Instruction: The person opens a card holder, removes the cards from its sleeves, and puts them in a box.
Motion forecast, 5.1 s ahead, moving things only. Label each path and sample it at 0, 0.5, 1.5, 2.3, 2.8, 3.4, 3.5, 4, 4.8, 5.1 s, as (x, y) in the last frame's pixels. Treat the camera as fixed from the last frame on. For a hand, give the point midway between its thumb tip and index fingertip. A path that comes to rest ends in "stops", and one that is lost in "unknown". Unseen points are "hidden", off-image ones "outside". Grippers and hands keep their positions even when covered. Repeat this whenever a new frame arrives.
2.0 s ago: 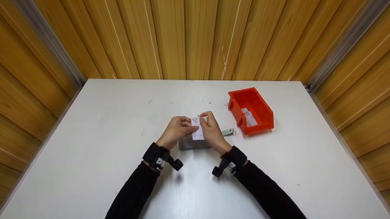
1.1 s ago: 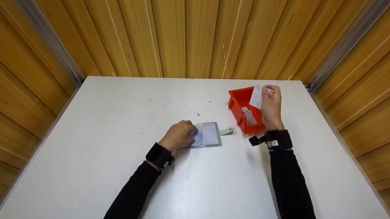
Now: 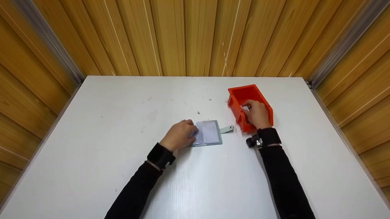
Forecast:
left hand: (200, 138) (199, 138) (200, 138) (200, 138) (200, 138) (200, 138) (199, 136) (196, 126) (207, 128) (207, 127)
right hand: (246, 109) (248, 110) (215, 118) (213, 133) (214, 133) (217, 131) (216, 130) (208, 136) (212, 134) (212, 134)

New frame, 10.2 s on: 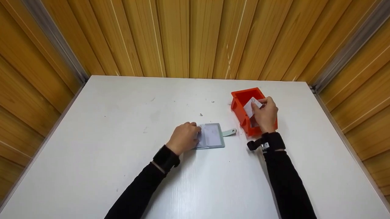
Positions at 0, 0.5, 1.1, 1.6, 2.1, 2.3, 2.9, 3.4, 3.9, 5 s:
left hand: (201, 138) (201, 138) (201, 139) (201, 138) (201, 139) (201, 139) (202, 139) (201, 138) (199, 131) (210, 135)
right hand: (260, 104) (256, 110) (252, 116) (252, 112) (225, 108) (211, 128) (214, 133) (214, 133) (211, 129) (215, 138)

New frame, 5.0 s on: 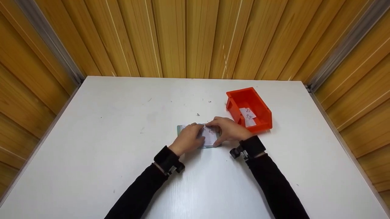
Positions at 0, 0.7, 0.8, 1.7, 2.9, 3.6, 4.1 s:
white card with small printed pattern: (209, 136) (210, 135) (210, 135) (198, 134) (198, 122) (203, 126) (227, 109)
left hand: (207, 135) (207, 130) (208, 133) (198, 134) (197, 122) (204, 127) (204, 132)
right hand: (212, 138) (211, 137) (211, 138) (212, 138) (211, 118) (208, 117) (232, 101)

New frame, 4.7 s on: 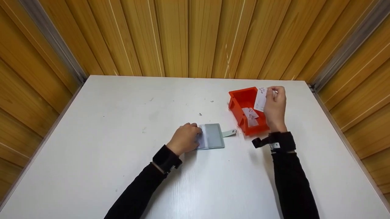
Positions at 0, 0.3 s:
white card with small printed pattern: (262, 100) (252, 106)
right hand: (272, 90) (260, 97)

